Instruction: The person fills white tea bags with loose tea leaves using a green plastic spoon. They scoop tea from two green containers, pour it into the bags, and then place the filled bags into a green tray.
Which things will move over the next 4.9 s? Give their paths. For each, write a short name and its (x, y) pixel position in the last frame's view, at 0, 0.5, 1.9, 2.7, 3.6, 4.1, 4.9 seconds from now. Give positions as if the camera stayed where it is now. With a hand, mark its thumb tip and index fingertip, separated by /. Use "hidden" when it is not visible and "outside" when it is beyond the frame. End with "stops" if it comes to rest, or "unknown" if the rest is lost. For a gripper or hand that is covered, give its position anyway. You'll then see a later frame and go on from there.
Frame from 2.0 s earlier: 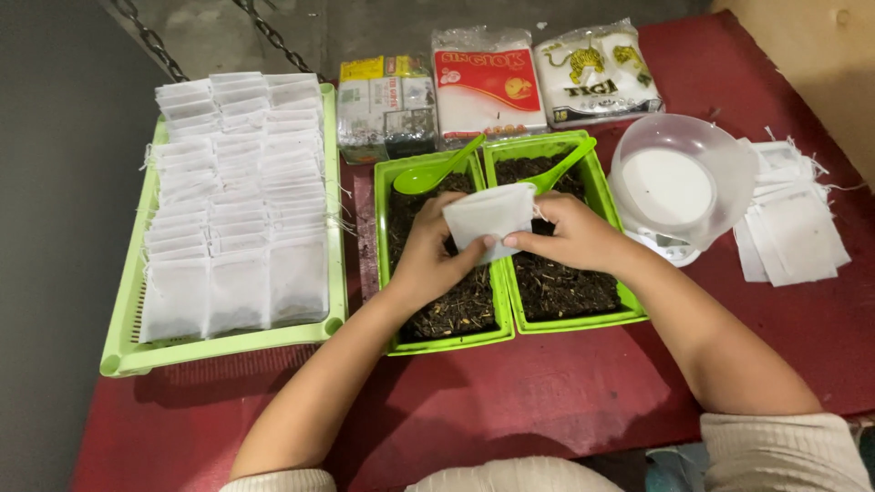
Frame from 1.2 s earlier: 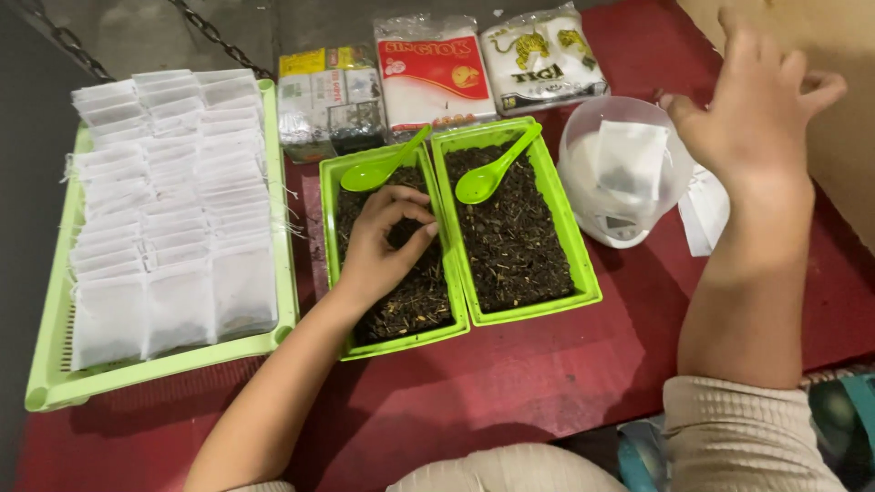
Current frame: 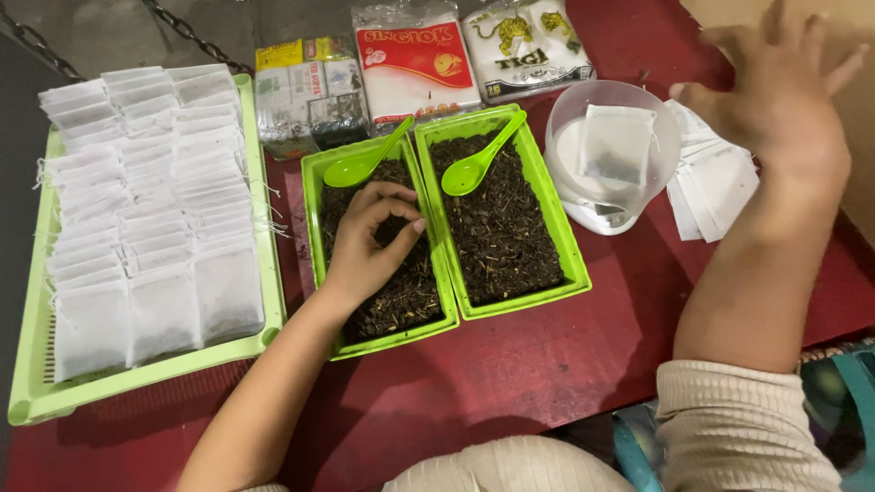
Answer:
white drawstring tea bag: (617, 144) (617, 145) (418, 217) (172, 291) (171, 306) (169, 309) (166, 315)
left hand: (421, 222)/(419, 223) (424, 223)/(422, 223) (415, 246)/(418, 242) (174, 295)/(170, 292) (140, 324)/(102, 287) (243, 255)/(216, 216) (426, 196)/(412, 136)
right hand: (672, 88)/(702, 40) (626, 128)/(618, 108) (434, 220)/(430, 170) (161, 262)/(148, 261) (199, 254)/(166, 229) (461, 117)/(459, 97) (704, 171)/(692, 164)

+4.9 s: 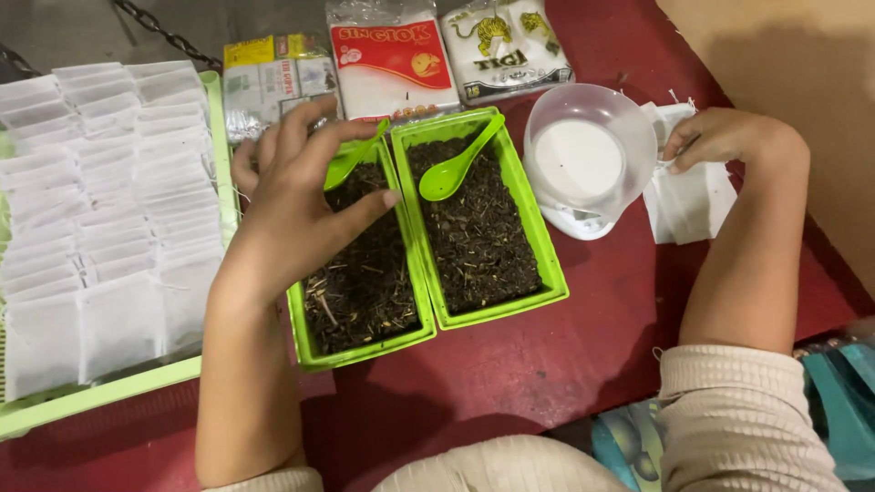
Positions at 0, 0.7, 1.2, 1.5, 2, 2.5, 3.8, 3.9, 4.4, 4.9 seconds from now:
white drawstring tea bag: hidden (677, 145) (664, 117) (481, 213) (412, 209) (417, 206) (411, 235) (413, 236) (421, 241) (404, 215)
left hand: (393, 200)/(377, 137) (396, 213)/(380, 165) (412, 217)/(406, 178) (444, 222)/(451, 165) (410, 192)/(399, 194) (408, 191)/(400, 194) (401, 244)/(409, 212) (396, 240)/(397, 221) (389, 238)/(398, 229) (381, 220)/(390, 202)
right hand: (678, 171)/(667, 164) (689, 141)/(675, 147) (695, 74)/(687, 61) (469, 176)/(466, 170) (437, 184)/(446, 176) (430, 195)/(428, 196) (422, 234)/(420, 230) (426, 232)/(421, 229) (426, 221)/(443, 212) (442, 215)/(430, 196)

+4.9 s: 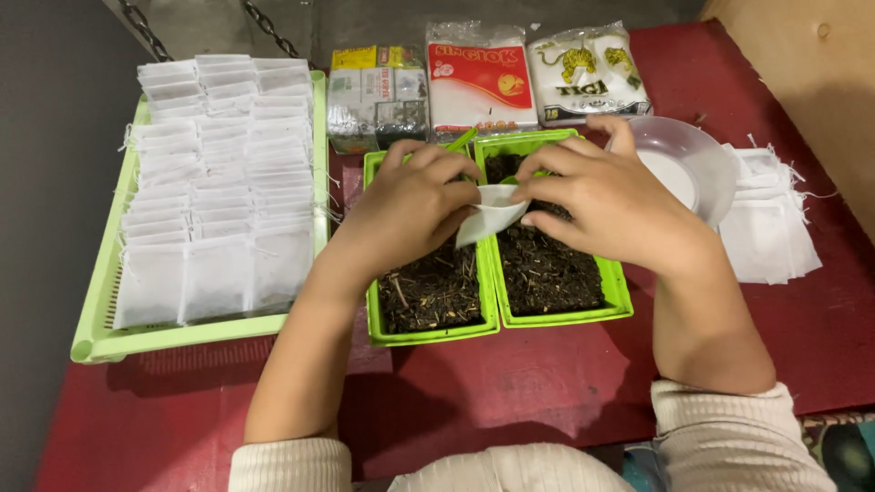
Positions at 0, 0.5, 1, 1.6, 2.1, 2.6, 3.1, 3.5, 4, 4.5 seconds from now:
white drawstring tea bag: (491, 215) (495, 238) (502, 190) (501, 209) (498, 199) (468, 166) (465, 162) (470, 162) (470, 174) (474, 182)
green plastic spoon: (521, 178) (521, 178) hidden hidden hidden (538, 176) (546, 181) (547, 193) (550, 192) (564, 163)
left hand: (469, 217)/(480, 201) (479, 228)/(482, 221) (524, 251)/(502, 125) (528, 240)/(527, 149) (507, 229)/(524, 150) (491, 188)/(477, 122) (491, 184)/(477, 122) (497, 185)/(484, 125) (495, 194)/(485, 140) (499, 198)/(490, 149)
right hand: (527, 219)/(518, 200) (516, 248)/(517, 238) (496, 222)/(523, 227) (524, 201)/(509, 204) (501, 201)/(503, 191) (565, 164)/(568, 144) (558, 167)/(559, 163) (557, 179)/(552, 181) (564, 171)/(557, 169) (596, 133)/(593, 140)

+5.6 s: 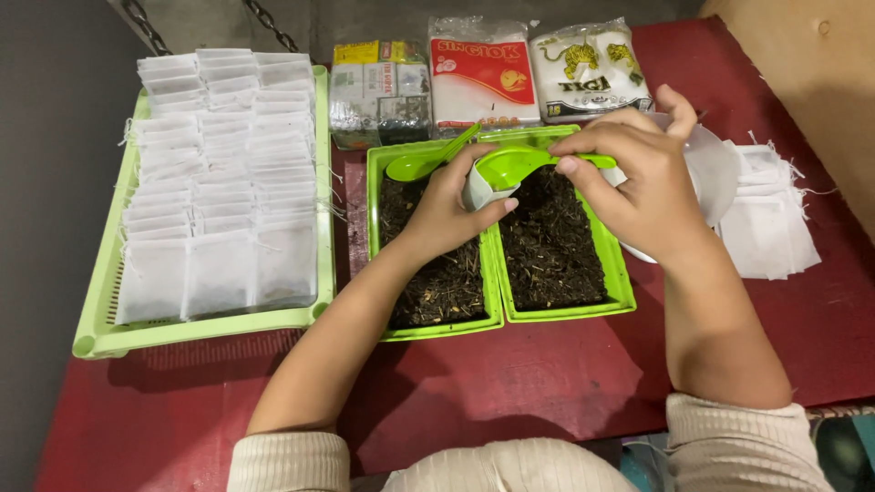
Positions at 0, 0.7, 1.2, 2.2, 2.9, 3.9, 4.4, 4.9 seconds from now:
white drawstring tea bag: (484, 190) (458, 169) (463, 169) (473, 170) (487, 186) (473, 177) (481, 177) (479, 186)
green plastic spoon: (532, 161) (558, 183) (554, 196) (580, 133) (528, 152) (553, 193) (572, 152) (522, 149)
left hand: (513, 204)/(500, 154) (480, 170)/(462, 127) (486, 174)/(468, 129) (495, 179)/(484, 139) (509, 199)/(494, 145) (494, 186)/(482, 138) (505, 194)/(492, 141) (502, 194)/(486, 134)
right hand: (557, 160)/(555, 161) (576, 170)/(571, 164) (570, 177)/(562, 178) (623, 102)/(620, 109) (551, 172)/(547, 168) (566, 160)/(557, 167) (607, 117)/(602, 123) (547, 169)/(541, 171)

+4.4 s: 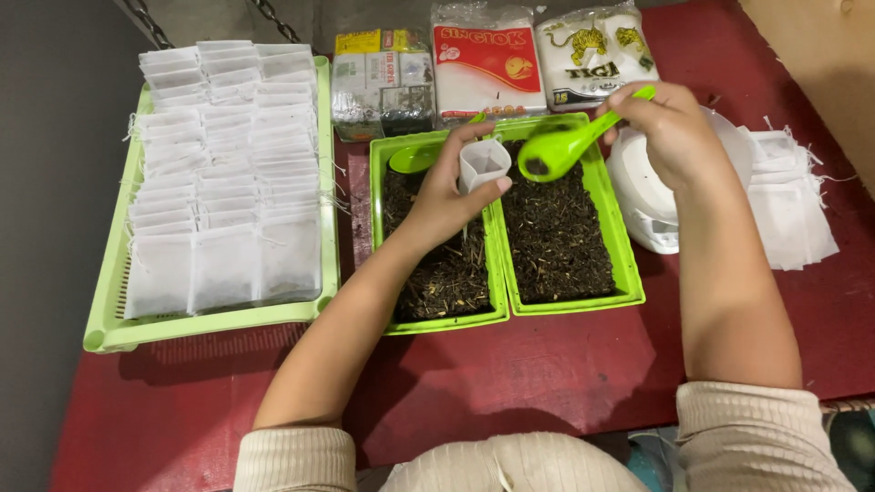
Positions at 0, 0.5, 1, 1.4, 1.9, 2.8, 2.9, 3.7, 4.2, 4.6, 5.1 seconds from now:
white drawstring tea bag: (483, 168) (481, 177) (456, 168) (448, 172) (460, 173) (469, 180) (475, 185) (465, 186) (496, 186) (516, 131) (517, 141)
green plastic spoon: (576, 141) (521, 137) (572, 150) (561, 209) (576, 161) (578, 115) (568, 117) (557, 172) (541, 183) stops
left hand: (507, 185)/(493, 131) (504, 185)/(487, 124) (469, 154)/(453, 110) (443, 135)/(444, 103) (465, 150)/(466, 116) (486, 171)/(478, 120) (494, 179)/(487, 125) (466, 174)/(472, 146) (497, 165)/(513, 164) (500, 172)/(493, 155) (494, 158)/(493, 158)
right hand: (612, 103)/(607, 110) (549, 158)/(543, 161) (596, 132)/(590, 134) (566, 188)/(560, 193) (597, 135)/(587, 142) (631, 83)/(624, 89) (620, 86)/(615, 86) (581, 146)/(572, 130) (507, 209)/(496, 177) (512, 179)/(505, 148) (514, 179)/(504, 155)

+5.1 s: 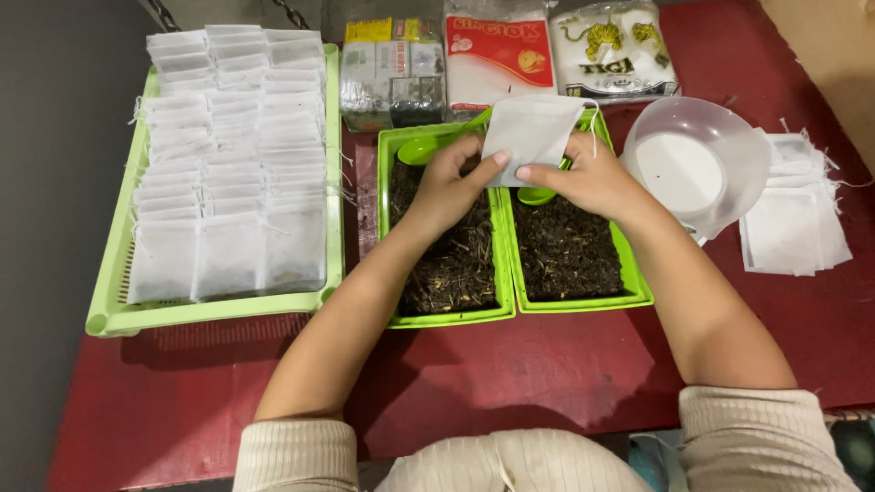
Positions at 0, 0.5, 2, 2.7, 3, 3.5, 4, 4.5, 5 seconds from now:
white drawstring tea bag: (529, 138) (537, 148) (524, 140) (520, 166) (529, 152) (527, 165) (566, 154) (697, 144) (707, 142)
left hand: (505, 155)/(505, 155) (510, 160)/(508, 164) (515, 168)/(506, 159) (510, 169)/(503, 163) (511, 178)/(502, 166) (506, 180)/(497, 151) (510, 176)/(501, 145) (505, 165)/(499, 145) (502, 166)/(499, 150)
right hand: (525, 177)/(515, 152) (522, 177)/(512, 148) (524, 185)/(516, 152) (524, 182)/(518, 155) (530, 166)/(523, 138) (535, 168)/(530, 144) (603, 141)/(592, 118) (722, 130)/(715, 131) (737, 129)/(741, 118)

